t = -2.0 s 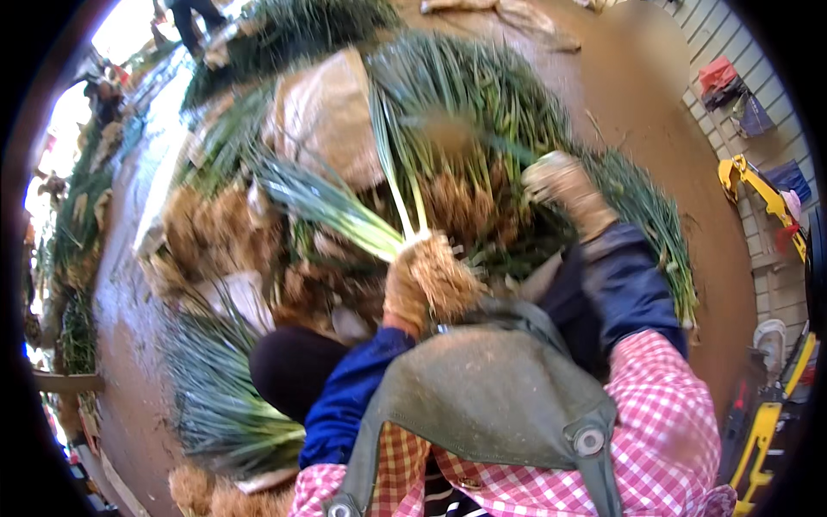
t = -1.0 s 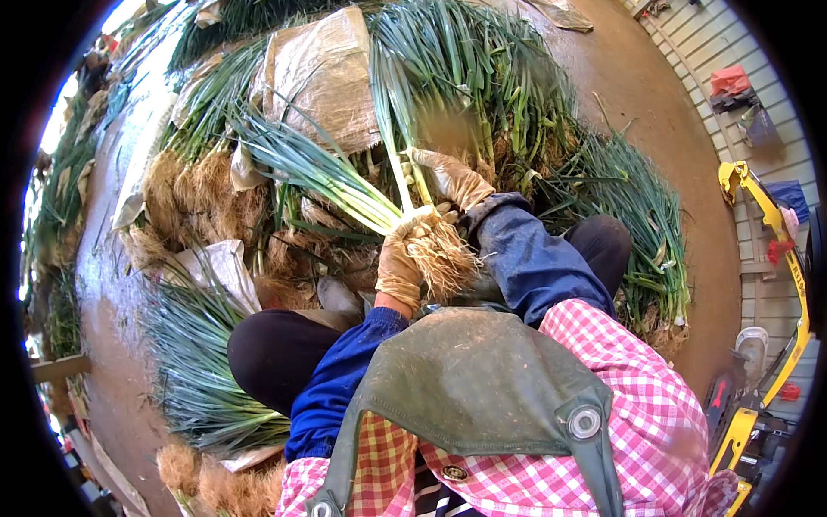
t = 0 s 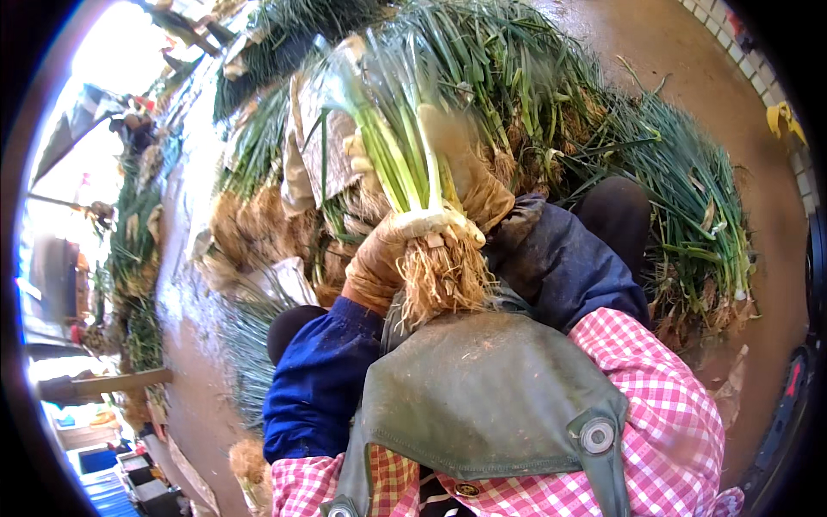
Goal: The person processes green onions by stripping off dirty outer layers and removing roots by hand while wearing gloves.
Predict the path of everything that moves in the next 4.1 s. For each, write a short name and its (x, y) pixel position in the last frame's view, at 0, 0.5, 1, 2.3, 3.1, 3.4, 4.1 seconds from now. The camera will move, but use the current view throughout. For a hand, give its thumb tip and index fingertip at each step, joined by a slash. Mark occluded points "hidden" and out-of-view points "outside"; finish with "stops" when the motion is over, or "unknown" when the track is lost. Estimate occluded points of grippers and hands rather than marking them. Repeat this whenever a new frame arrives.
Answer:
bunch of green onions: (407, 168) (535, 58) (584, 38) (550, 54) (544, 39) (595, 38) (549, 44)
left hand: (438, 217)/(459, 222) (420, 246)/(447, 257) (480, 88)/(499, 50) (474, 74)/(475, 58) (373, 82)/(378, 77) (388, 197)/(397, 182) (500, 180)/(484, 186)
right hand: (426, 107)/(366, 132) (576, 8)/outside (593, 21)/(559, 1) (542, 33)/(520, 17) (580, 26)/(555, 8) (624, 32)/(607, 11) (555, 28)/(524, 17)

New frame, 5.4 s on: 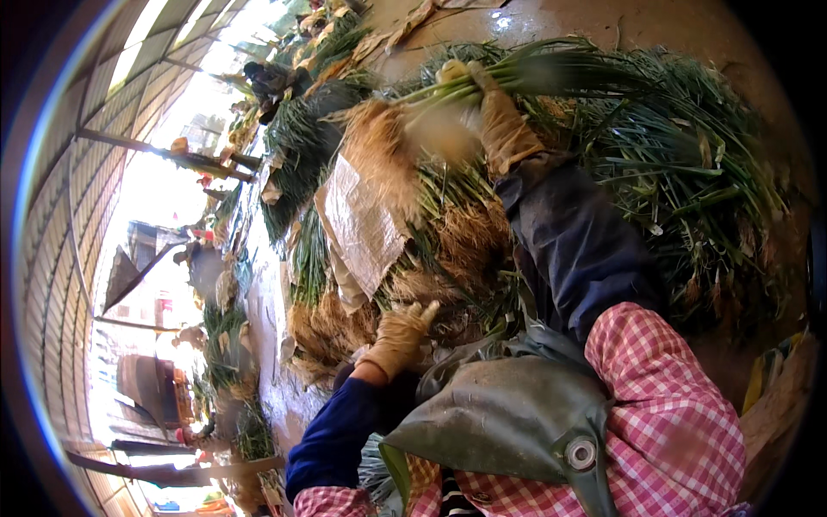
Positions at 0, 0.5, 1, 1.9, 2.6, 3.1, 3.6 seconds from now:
bunch of green onions: (472, 88) (435, 117) (332, 179) (420, 421) hidden hidden hidden
small bunch of green onions: hidden hidden hidden hidden (451, 174) (432, 198) (434, 231)
left hand: (431, 322)/(433, 304) (389, 173)/(365, 131) (266, 245)/(253, 229) (440, 426)/(445, 432) (331, 409)/(325, 404) (431, 251)/(441, 245) (449, 252)/(460, 249)
right hand: (475, 60)/(454, 62) (400, 123)/(389, 131) (487, 56)/(464, 53) (477, 178)/(473, 190) (459, 189)/(463, 184) (453, 231)/(458, 224) (439, 236)/(445, 241)

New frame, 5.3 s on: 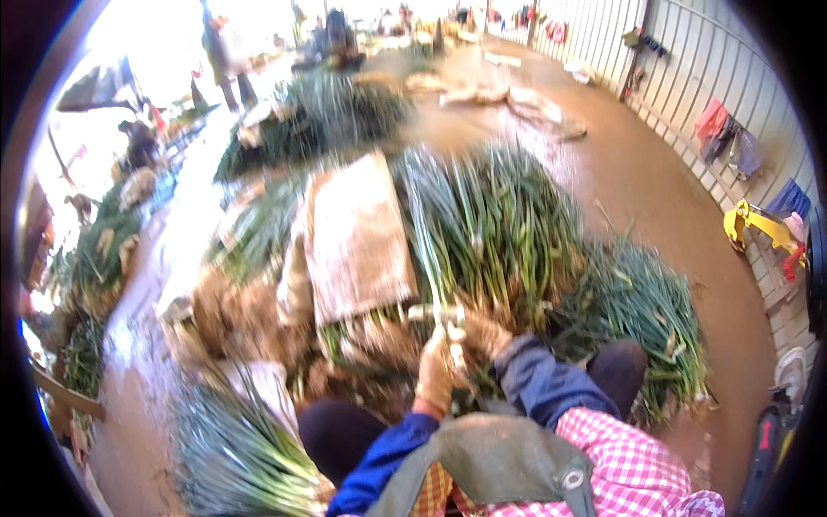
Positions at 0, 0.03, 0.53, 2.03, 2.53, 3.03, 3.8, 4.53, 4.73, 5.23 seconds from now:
small bunch of green onions: (434, 287) (440, 283) (436, 294) (432, 315) (393, 304) (395, 300) (396, 306) (404, 305) (406, 314) (434, 316)
handful of unpeeled green onions: hidden hidden hidden hidden (445, 261) (454, 246) (500, 255) (492, 259) (440, 291) hidden
left hand: (441, 328)/(459, 333) (442, 326)/(460, 332) (440, 343)/(452, 346) (448, 337)/(454, 336) (428, 328)/(435, 322) (432, 324)/(439, 320) (430, 327)/(437, 322) (435, 329)/(442, 322) (448, 330)/(460, 330) (439, 330)/(449, 333)
right hand: (448, 306)/(439, 315) (447, 308)/(438, 318) (434, 323)/(433, 322) (447, 374)/(451, 377) (440, 306)/(461, 280) (462, 275)/(462, 267) (512, 266)/(517, 255) (483, 258)/(481, 260) (459, 293)/(457, 297) (474, 306)/(464, 310)

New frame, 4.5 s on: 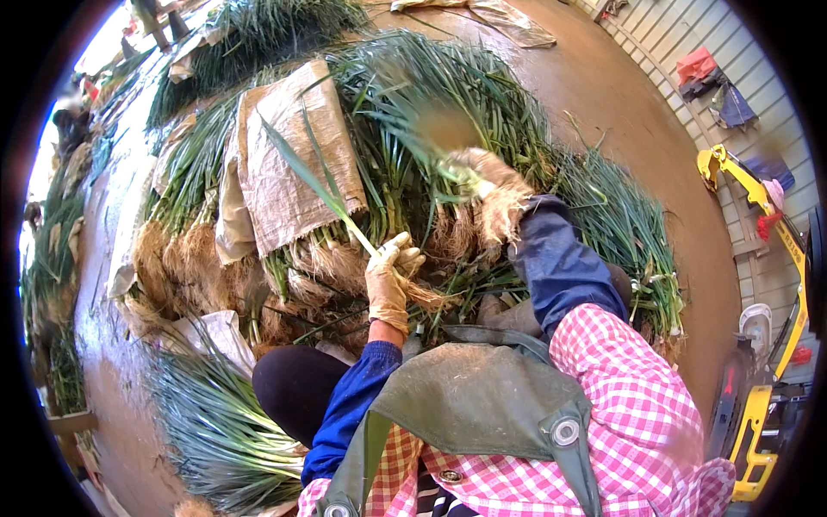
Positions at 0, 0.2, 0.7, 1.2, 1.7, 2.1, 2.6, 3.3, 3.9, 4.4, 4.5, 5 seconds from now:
small bunch of green onions: (349, 222) (353, 232) (387, 231) (387, 234) (388, 235) (407, 233) (404, 234) (402, 232) (385, 243) (396, 203) (402, 212) (383, 229)
handful of unpeeled green onions: (452, 162) (391, 200) hidden hidden hidden hidden hidden hidden hidden hidden hidden hidden
left hand: (389, 246)/(396, 238) (404, 247)/(418, 245) (393, 248)/(406, 250) (400, 249)/(413, 242) (396, 246)/(414, 242) (428, 247)/(447, 248) (429, 249)/(436, 247) (419, 246)/(427, 238) (427, 263)/(419, 253) (428, 261)/(431, 258) (426, 261)/(428, 256) (388, 256)/(401, 254)
right hand: (441, 160)/(439, 162) (413, 201)/(411, 206) (434, 219)/(422, 224) (419, 211)/(404, 220) (439, 212)/(429, 217) (463, 203)/(446, 208) (458, 243)/(439, 249) (589, 217)/(590, 202) (393, 235)/(401, 236) (404, 214)/(395, 217) (404, 217)/(399, 223) (446, 262)/(433, 265)

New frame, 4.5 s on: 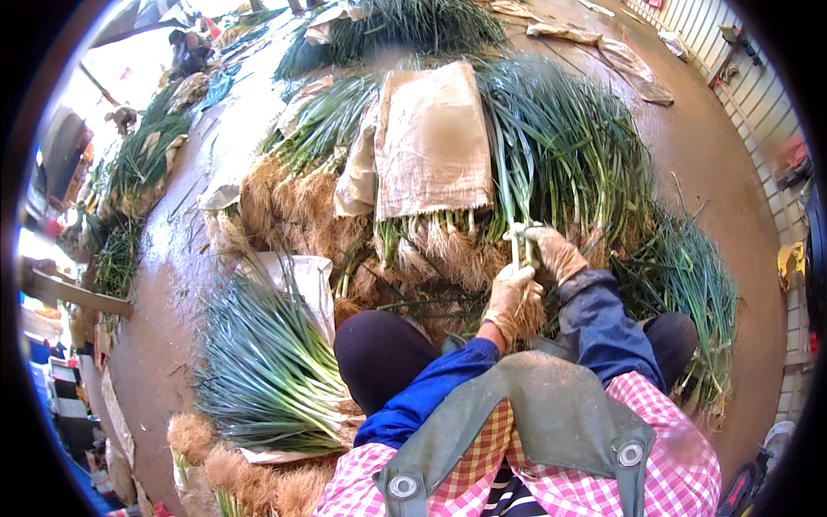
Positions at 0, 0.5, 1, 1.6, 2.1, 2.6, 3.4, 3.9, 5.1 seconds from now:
small bunch of green onions: (519, 220) (500, 228) (503, 239) (509, 243) (503, 251) (504, 244) (517, 226) (532, 232) (539, 239)
left hand: (530, 268)/(531, 265) (497, 254)/(509, 256) (511, 266)/(518, 266) (506, 270)/(510, 268) (514, 282)/(517, 281) (515, 275)/(524, 278) (528, 266)/(532, 256) (550, 255)/(559, 255) (521, 260)/(540, 260)
right hand: (519, 225)/(513, 229) (554, 267)/(542, 268) (518, 245)/(509, 251) (518, 248)/(509, 253) (519, 262)/(527, 258) (507, 240)/(507, 247) (564, 206)/(565, 208) (563, 204)/(555, 207) (547, 306)/(549, 288)

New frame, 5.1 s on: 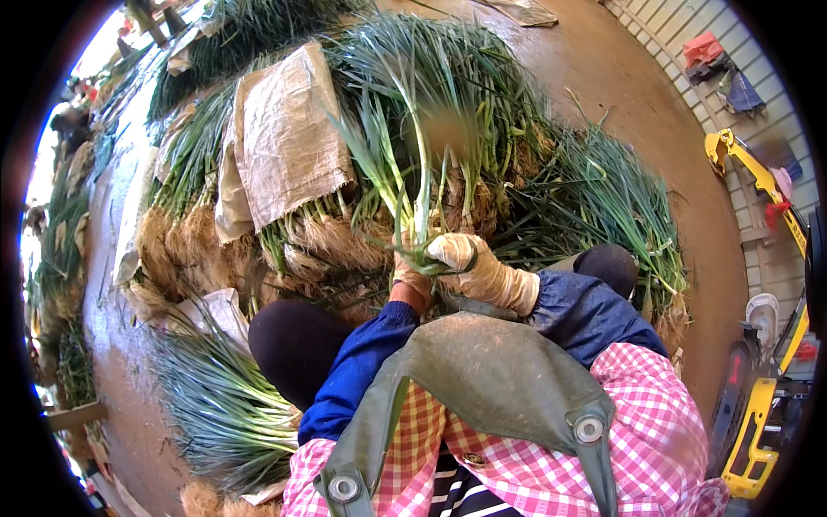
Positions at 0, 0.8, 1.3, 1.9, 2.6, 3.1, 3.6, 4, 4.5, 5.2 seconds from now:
small bunch of green onions: (403, 200) (397, 191) (386, 201) (389, 197) (382, 202) (379, 193) (391, 203) (381, 206) (384, 192) (383, 199)
thin green onion: hidden hidden hidden hidden hidden (449, 151) (446, 174) (623, 116) hidden hidden
left hand: (398, 226)/(420, 219) (418, 224)/(417, 214) (396, 225)/(398, 216) (413, 221)/(419, 218) (412, 230)/(417, 223) (420, 225)/(426, 216) (421, 228)/(425, 218) (409, 226)/(416, 223) (400, 231)/(402, 227) (412, 228)/(409, 228)
right hand: (427, 272)/(420, 254) (611, 209)/(619, 189) (400, 265)/(403, 267) (417, 204)/(410, 212) (676, 240)/(681, 238) (448, 171)/(462, 168) (439, 173)/(432, 175) (632, 146)/(623, 149) (458, 181)/(459, 191) (411, 177)/(427, 174)

